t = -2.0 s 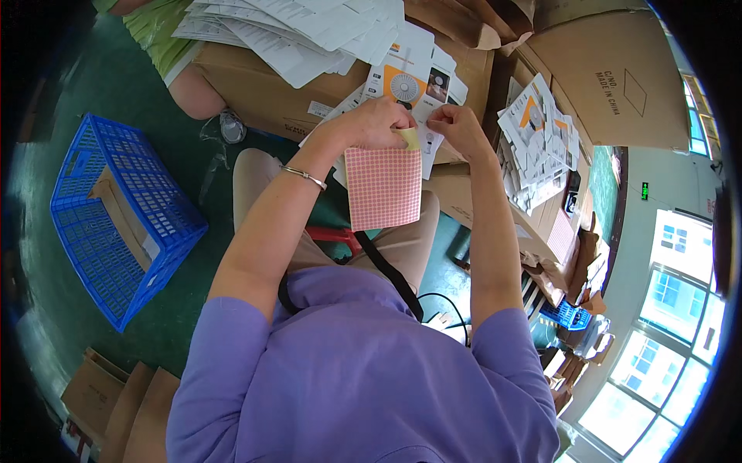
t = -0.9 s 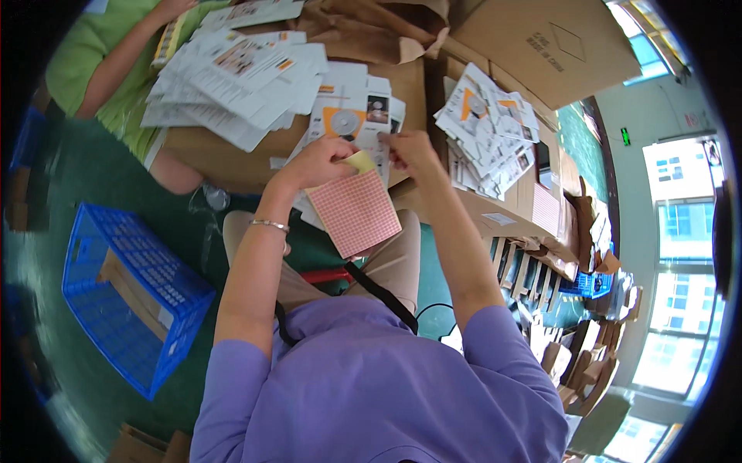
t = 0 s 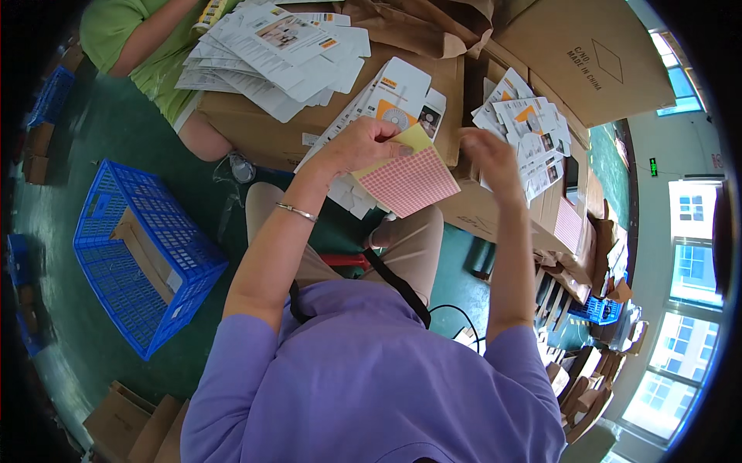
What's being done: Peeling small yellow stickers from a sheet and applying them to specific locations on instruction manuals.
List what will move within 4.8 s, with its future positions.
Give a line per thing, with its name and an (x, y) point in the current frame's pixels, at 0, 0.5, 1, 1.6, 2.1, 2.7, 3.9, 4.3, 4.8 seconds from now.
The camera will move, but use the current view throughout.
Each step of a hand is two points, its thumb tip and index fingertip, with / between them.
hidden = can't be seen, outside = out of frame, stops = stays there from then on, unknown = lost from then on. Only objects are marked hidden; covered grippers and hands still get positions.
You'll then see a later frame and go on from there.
pink sticker sheet with yellow backing: (407, 174) (400, 184) (385, 186) (386, 192) (379, 202) (383, 192) stops
flat white printed fan carton: (393, 117) (393, 117) (393, 117) (393, 117) (393, 117) (393, 117) (393, 117) (393, 117) (374, 108)
left hand: (408, 153)/(406, 150) (395, 159)/(395, 154) (392, 162)/(396, 152) (388, 165)/(388, 156) (385, 169)/(389, 162) (384, 152)/(385, 148) stops
right hand: (468, 142)/(465, 135) (420, 152)/(422, 148) (409, 162)/(414, 154) (425, 150)/(430, 148) (414, 126)/(415, 128) (410, 131)/(413, 130) (409, 131)/(412, 130) (408, 129)/(418, 128) (421, 125)/(424, 132)

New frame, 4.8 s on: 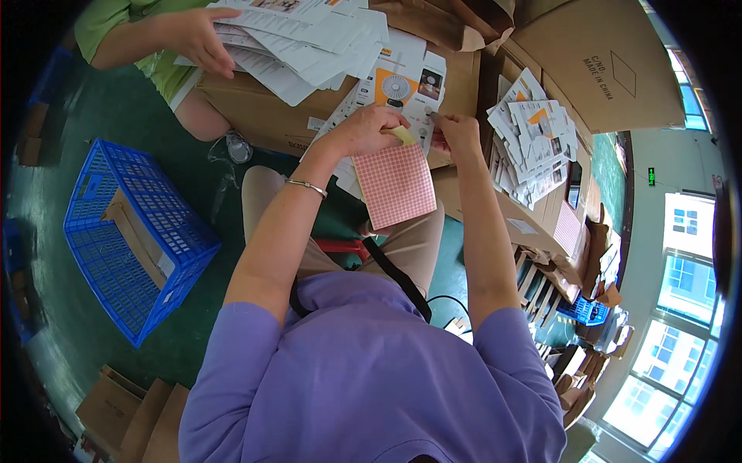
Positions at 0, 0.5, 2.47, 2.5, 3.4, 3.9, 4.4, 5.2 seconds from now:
pink sticker sheet with yellow backing: (394, 182) (421, 164) (389, 191) (386, 193) (388, 178) (388, 176) (389, 176) (393, 173)
flat white printed fan carton: (394, 98) (531, 104) (537, 120) stops
left hand: (399, 143)/(400, 137) (407, 143)/(410, 135) (397, 164)/(403, 156) (396, 165)/(403, 158) (390, 154)/(391, 142) stops
right hand: (432, 116)/(434, 123) (552, 118)/(547, 129) (443, 125)/(445, 128) (439, 122)/(441, 125) (412, 106)/(413, 108) (408, 110)/(412, 110) (409, 111)/(415, 109) (420, 109)/(428, 115)

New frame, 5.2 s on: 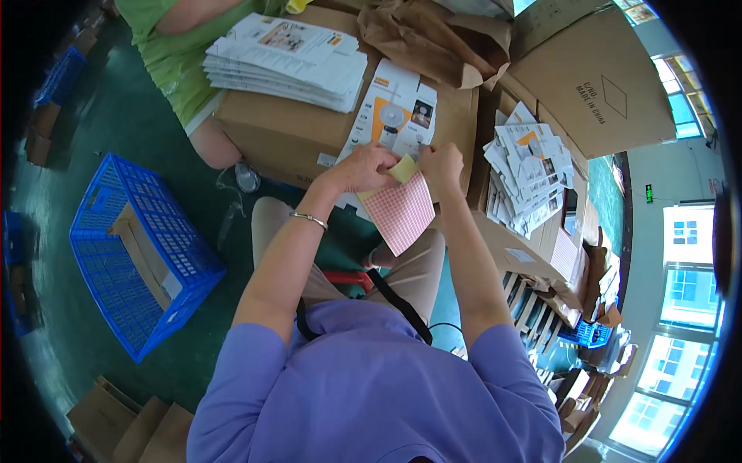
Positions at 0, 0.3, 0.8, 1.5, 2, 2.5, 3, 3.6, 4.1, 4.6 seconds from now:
pink sticker sheet with yellow backing: (398, 208) (415, 206) (445, 203) (410, 206) (403, 217) (389, 218) (381, 223) (382, 225) (386, 212) (405, 198)
flat white printed fan carton: (391, 126) (406, 128) (536, 148) (535, 156) stops
flat white printed fan carton: hidden hidden (397, 140) (397, 140) (397, 140) (397, 140) (397, 140) (397, 140) (400, 139) (463, 127)
left hand: (398, 187)/(398, 174) (405, 187)/(411, 172) (424, 188)/(421, 185) (409, 188)/(411, 181) (410, 191)/(414, 182) (397, 200)/(396, 193) (392, 190)/(392, 185) (394, 189)/(394, 184) (394, 189)/(395, 183) (405, 174)/(403, 164)
right hand: (423, 147)/(430, 153) (429, 150)/(433, 150) (555, 168)/(568, 176) (445, 184)/(461, 172) (424, 194)/(432, 190) (447, 177)/(453, 179) (420, 163)/(423, 163) (420, 165)/(423, 164) (439, 154)/(435, 164) (500, 141)/(496, 142)

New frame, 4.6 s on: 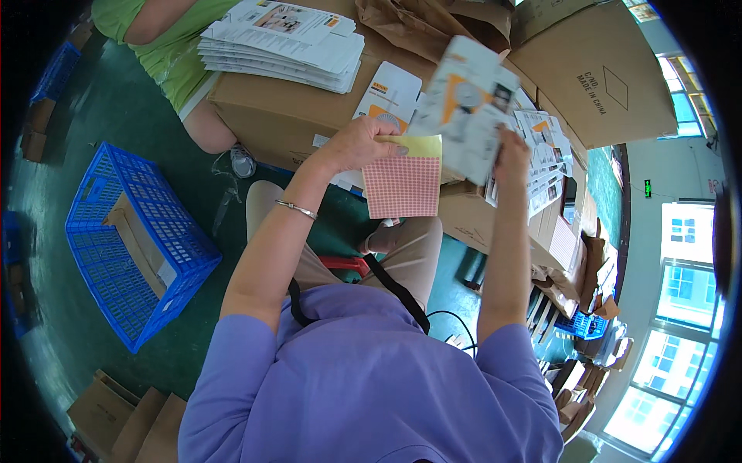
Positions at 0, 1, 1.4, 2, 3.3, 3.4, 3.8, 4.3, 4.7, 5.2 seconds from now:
pink sticker sheet with yellow backing: (402, 178) (398, 183) (400, 184) (384, 196) (388, 188) (389, 187) (390, 188) (391, 180) (398, 151) (416, 90)
flat white printed fan carton: (463, 110) (540, 145) (540, 145) (540, 145) (540, 145) (540, 145) (540, 145) (540, 145) (540, 145) hidden
flat white printed fan carton: (384, 113) (384, 113) (384, 113) (384, 113) (384, 113) (384, 113) (384, 113) (399, 105) (560, 105) (597, 203)
left hand: (403, 154)/(400, 145) (400, 161)/(405, 149) (400, 160)/(403, 151) (386, 172)/(392, 163) (390, 163)/(392, 156) (391, 163)/(393, 155) (391, 163)/(393, 155) (390, 161)/(393, 152) (396, 125)/(392, 123) (485, 62)/(483, 55)
right hand: (499, 125)/(495, 126) (414, 163)/(420, 160) (414, 163)/(422, 161) (419, 151)/(421, 149) (421, 139)/(425, 138) (420, 139)/(424, 137) (417, 140)/(423, 139) (433, 128)/(433, 141) (507, 124)/(500, 142) (561, 215)/(556, 208)

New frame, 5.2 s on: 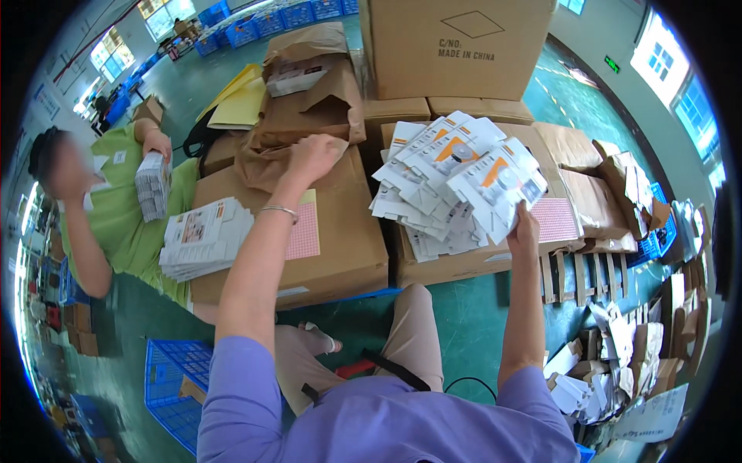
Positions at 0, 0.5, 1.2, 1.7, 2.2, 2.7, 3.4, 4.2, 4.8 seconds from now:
stack of flat fan cartons with orange fronts: (445, 185) (445, 185) (460, 197) (447, 191) (443, 199) (440, 206) (485, 159) (484, 179) (485, 220)
left hand: (334, 147)/(330, 141) (430, 145)/(395, 145) (420, 139)/(393, 148) (427, 148)/(402, 153) (437, 165)/(394, 164) (423, 181)/(411, 188) (463, 186)/(434, 113) (471, 222)/(443, 155) (454, 205)/(450, 184)
right hand: (520, 202)/(513, 198) (508, 185)/(511, 209) (497, 188)/(495, 192) (477, 179)/(480, 182) (467, 176)/(467, 181) (466, 201)/(467, 190) (528, 185)/(540, 134) (487, 230)/(496, 205) (484, 237)/(494, 223)

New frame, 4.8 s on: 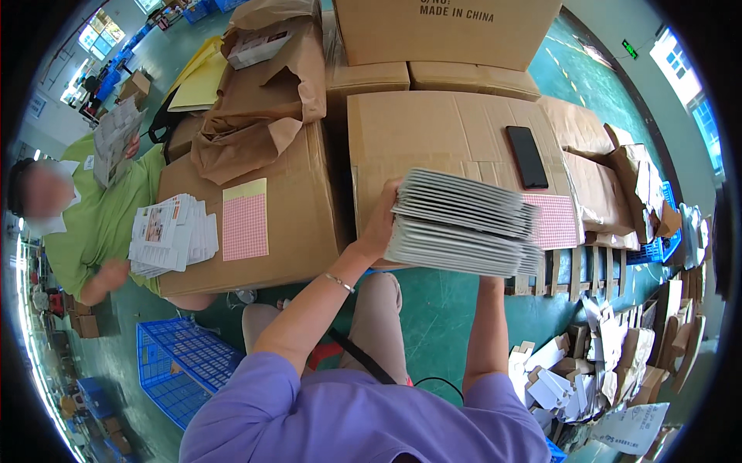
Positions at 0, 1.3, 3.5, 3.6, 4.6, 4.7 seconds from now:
stack of flat fan cartons with orange fronts: (463, 223) (149, 423) (223, 389) (222, 389) (171, 419) (171, 419)
left hand: (418, 211)/(415, 183) (189, 389)/(192, 365) (209, 384)/(211, 379) (209, 383)/(211, 378) (193, 329)/(193, 325) (183, 321)/(182, 317)
right hand: (461, 241)/(477, 223) (163, 390)/(155, 371) (231, 362)/(225, 360) (235, 363)/(226, 362) (224, 331)/(230, 324) (231, 315)/(240, 312)

